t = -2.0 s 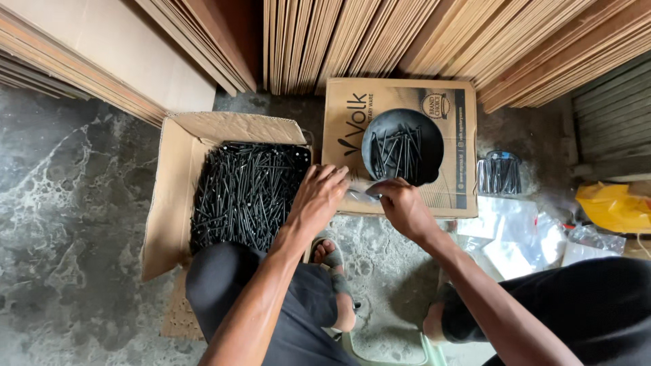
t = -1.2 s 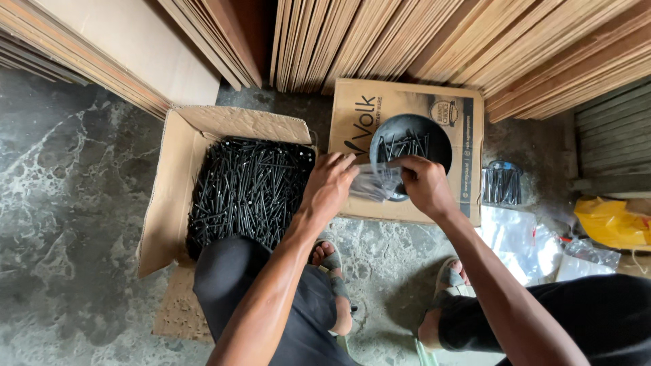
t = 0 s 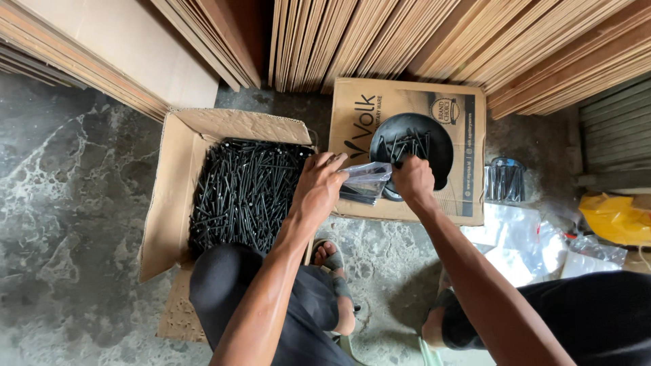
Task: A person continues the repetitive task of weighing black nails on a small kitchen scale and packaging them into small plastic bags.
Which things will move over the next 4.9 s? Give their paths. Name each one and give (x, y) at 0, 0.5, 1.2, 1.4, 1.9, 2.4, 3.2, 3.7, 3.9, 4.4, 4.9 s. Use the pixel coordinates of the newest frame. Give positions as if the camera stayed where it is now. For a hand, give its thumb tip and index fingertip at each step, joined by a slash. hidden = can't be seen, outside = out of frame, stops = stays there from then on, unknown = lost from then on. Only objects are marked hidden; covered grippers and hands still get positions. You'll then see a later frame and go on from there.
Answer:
bunch of black nails: hidden (402, 163) (363, 158) (367, 174) (363, 174) (361, 174) (363, 182) hidden hidden hidden hidden
left hand: (343, 173)/(349, 174) (341, 175)/(345, 175) (340, 174)/(344, 172) (343, 174)/(347, 173) (339, 176)/(341, 179) (339, 177)/(343, 179) (339, 178)/(343, 180) (340, 183)/(343, 186) (339, 185)/(339, 192) (339, 181)/(343, 184) (354, 189)/(358, 182)
right hand: (393, 168)/(401, 172) (397, 169)/(402, 168) (370, 176)/(372, 166) (378, 182)/(373, 173) (375, 187)/(368, 174) (367, 182)/(370, 178) (372, 187)/(361, 182) (375, 180)/(366, 168) (377, 185)/(372, 175) (383, 182)/(378, 176) (386, 183)/(379, 176)

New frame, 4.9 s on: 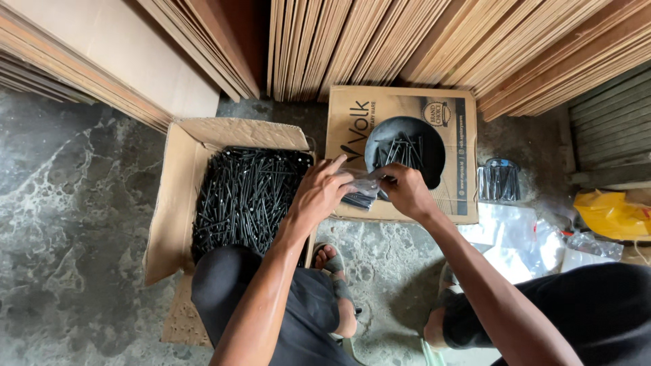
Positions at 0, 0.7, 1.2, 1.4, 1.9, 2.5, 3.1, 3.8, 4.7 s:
bunch of black nails: hidden hidden hidden hidden hidden hidden hidden (401, 152) (360, 184)
left hand: (349, 187)/(354, 180) (334, 180)/(339, 179) (334, 180)/(337, 187) (333, 181)/(335, 190) (330, 181)/(332, 192) (331, 182)/(335, 193) (337, 187)/(335, 194) (345, 181)/(343, 189) (336, 184)/(336, 188)
right hand: (380, 181)/(374, 174) (381, 177)/(368, 174) (377, 184)/(369, 179) (376, 186)/(369, 176) (386, 180)/(386, 181) (372, 192)/(367, 194) (368, 198)/(366, 186) (386, 160)/(398, 165) (362, 189)/(367, 189)

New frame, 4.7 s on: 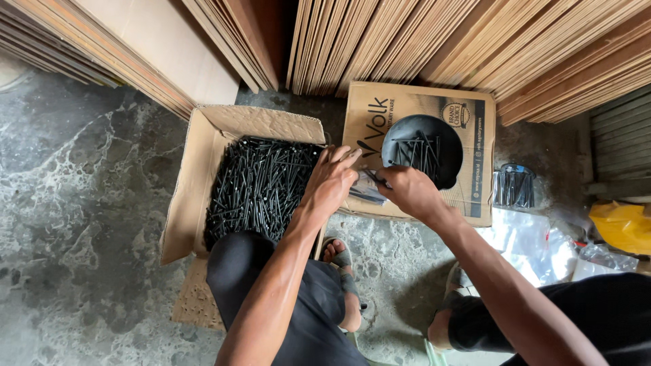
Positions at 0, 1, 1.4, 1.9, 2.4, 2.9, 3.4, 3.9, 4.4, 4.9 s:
bunch of black nails: hidden hidden hidden hidden hidden (421, 158) (384, 175) (372, 180) stops
right hand: (379, 184)/(383, 184) (388, 188)/(381, 191) (392, 183)/(377, 178) (435, 161)/(438, 155) (413, 167)/(426, 170) (414, 160)/(421, 163) (381, 182)/(381, 179) (375, 190)/(385, 190) (380, 194)/(376, 186) (375, 192)/(370, 182)

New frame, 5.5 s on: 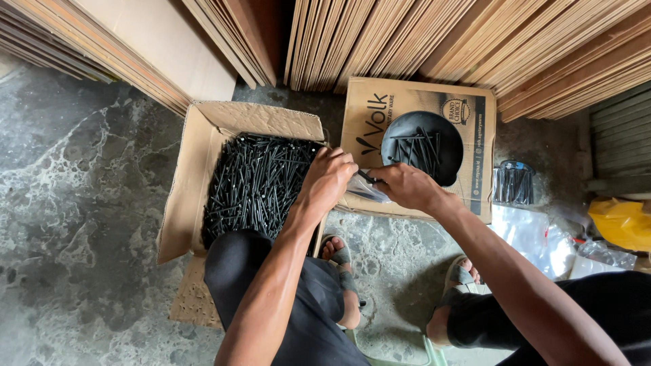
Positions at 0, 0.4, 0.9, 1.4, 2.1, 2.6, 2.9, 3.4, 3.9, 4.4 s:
small clear plastic bag: (366, 188) (370, 185) (370, 184) (364, 185) (369, 186) (370, 180) (370, 185) (376, 185) (382, 184) (381, 185)
bunch of black nails: (369, 178) (380, 163) (382, 159) (369, 182) hidden hidden hidden hidden hidden hidden
left hand: (347, 171)/(354, 172) (349, 170)/(355, 174) (347, 171)/(351, 173) (348, 170)/(355, 173) (347, 178)/(352, 183) (345, 183)/(350, 182) (345, 179)/(347, 185) (357, 178)/(359, 178) (359, 184)/(362, 186) (355, 184)/(358, 184)
right hand: (376, 183)/(367, 169) (375, 167)/(370, 159) (378, 172)/(378, 165) (374, 191)/(377, 185) (388, 180)/(377, 177) (387, 177)/(379, 178) (391, 180)/(380, 177) (387, 180)/(387, 178) (426, 167)/(430, 167) (419, 163)/(427, 155)

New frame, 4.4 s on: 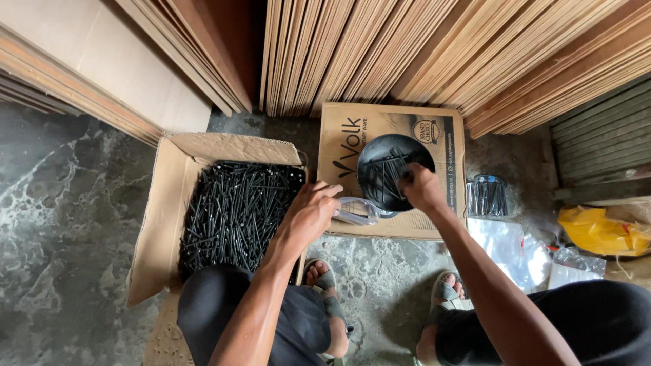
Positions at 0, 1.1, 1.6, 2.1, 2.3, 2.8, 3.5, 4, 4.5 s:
bunch of black nails: hidden (396, 178) (389, 200) (367, 205) (361, 205) (354, 206) hidden hidden hidden
right hand: (394, 184)/(402, 176) (390, 180)/(400, 185) (385, 202)/(384, 193) (371, 206)/(372, 212) (369, 204)/(379, 214) (378, 206)/(380, 209) (367, 208)/(383, 206) (391, 173)/(399, 184) (389, 187)/(396, 186)

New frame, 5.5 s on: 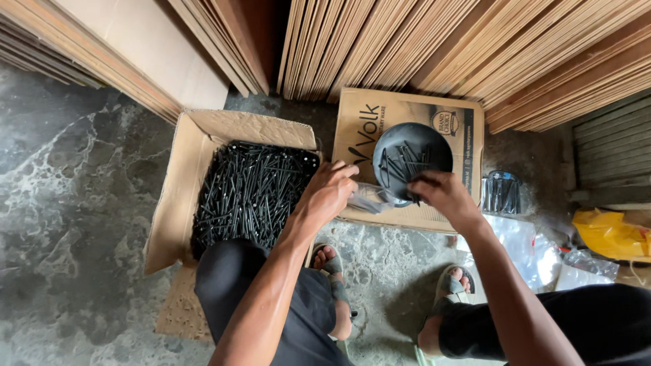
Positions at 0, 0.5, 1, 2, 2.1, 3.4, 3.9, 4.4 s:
small clear plastic bag: (368, 198) (366, 198) (367, 198) (374, 198) (372, 199) (365, 217) (337, 233) (348, 242)
bunch of black nails: (415, 192) (374, 195) hidden hidden hidden hidden hidden hidden
bunch of black nails: hidden hidden hidden (410, 154) (410, 153) (404, 179) (384, 261) (373, 250)
left hand: (352, 189)/(351, 192) (343, 184)/(342, 189) (349, 185)/(349, 192) (346, 191)/(346, 199) (347, 191)/(346, 200) (349, 197)/(346, 205) (322, 237)/(319, 229) (341, 242)/(340, 235)
right hand: (410, 186)/(409, 184) (379, 203)/(387, 201) (369, 211)/(384, 200) (410, 170)/(409, 161) (408, 165)/(408, 160) (408, 173)/(403, 176) (394, 249)/(384, 251) (367, 253)/(367, 248)

